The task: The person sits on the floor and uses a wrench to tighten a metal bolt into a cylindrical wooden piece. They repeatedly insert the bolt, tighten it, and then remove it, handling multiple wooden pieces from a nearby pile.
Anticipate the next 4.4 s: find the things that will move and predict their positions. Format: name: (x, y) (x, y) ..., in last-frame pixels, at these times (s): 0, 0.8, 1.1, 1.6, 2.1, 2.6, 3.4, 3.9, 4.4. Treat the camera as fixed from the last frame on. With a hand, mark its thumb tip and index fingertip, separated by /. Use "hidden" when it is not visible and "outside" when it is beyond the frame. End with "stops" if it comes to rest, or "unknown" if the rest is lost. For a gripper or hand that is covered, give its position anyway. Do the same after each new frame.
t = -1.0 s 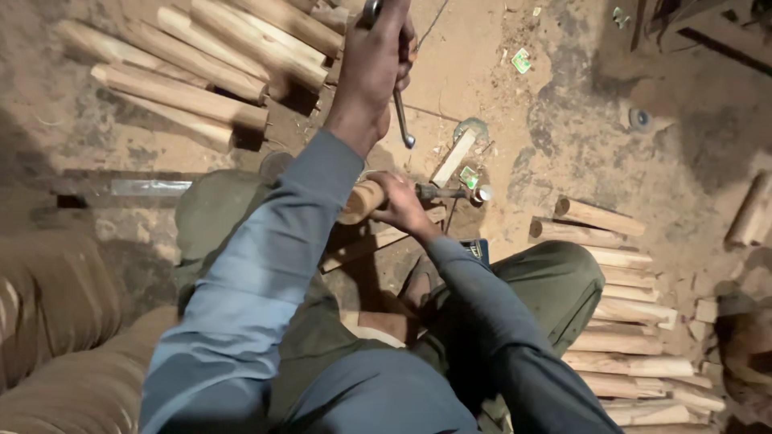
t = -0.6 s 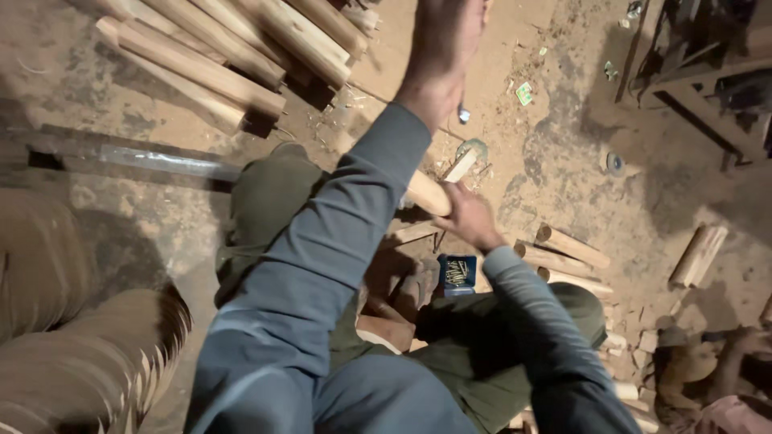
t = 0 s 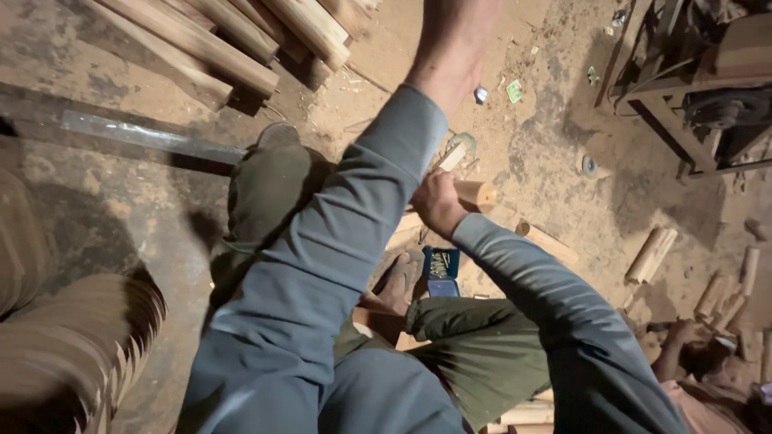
metal wrenches held together: (480, 89) (451, 141) (441, 150) (451, 157) (459, 159) stops
thin metal clamp handle rod: (457, 221) (457, 221) (457, 221) (455, 210) (480, 185) (460, 174) (471, 169) (472, 167) (467, 188)
left hand: outside (515, 146)/(500, 142) (474, 170)/(471, 164) (483, 164)/(467, 157) (479, 161)/(465, 156) stops
right hand: (426, 202)/(423, 189) (392, 205)/(388, 198) (389, 249)/(386, 235) (444, 212)/(459, 206) (480, 173)/(480, 175) (458, 195)/(454, 192) (469, 152)/(469, 155) (457, 206)/(454, 201) (445, 214)/(444, 217)

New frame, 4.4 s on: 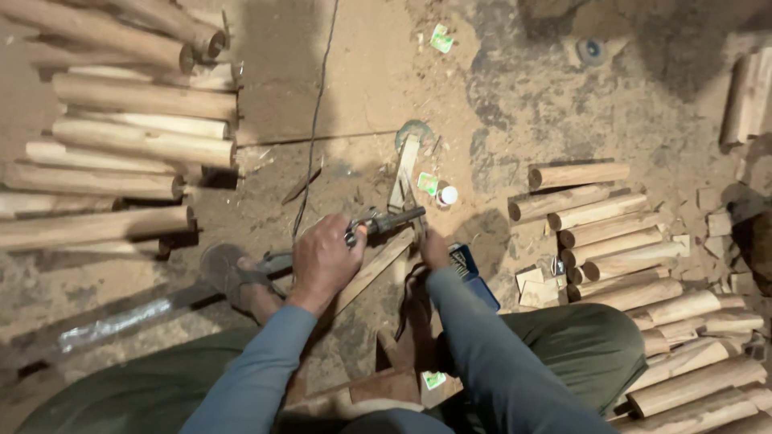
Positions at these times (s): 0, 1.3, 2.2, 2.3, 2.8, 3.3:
metal wrenches held together: (347, 236) (356, 225) (366, 238) (366, 241) (350, 232) (340, 211)
thin metal clamp handle rod: (416, 210) hidden (441, 170) stops
left hand: (363, 229)/(350, 229) (362, 229)/(354, 220) (375, 233)/(360, 235) (377, 233)/(363, 233) (363, 226)/(347, 225) (352, 206)/(338, 203)
right hand: (419, 234)/(422, 235) (391, 124)/(396, 126) (457, 268)/(457, 265) (455, 269)/(455, 268) (451, 265)/(452, 266) (456, 245)/(460, 242)

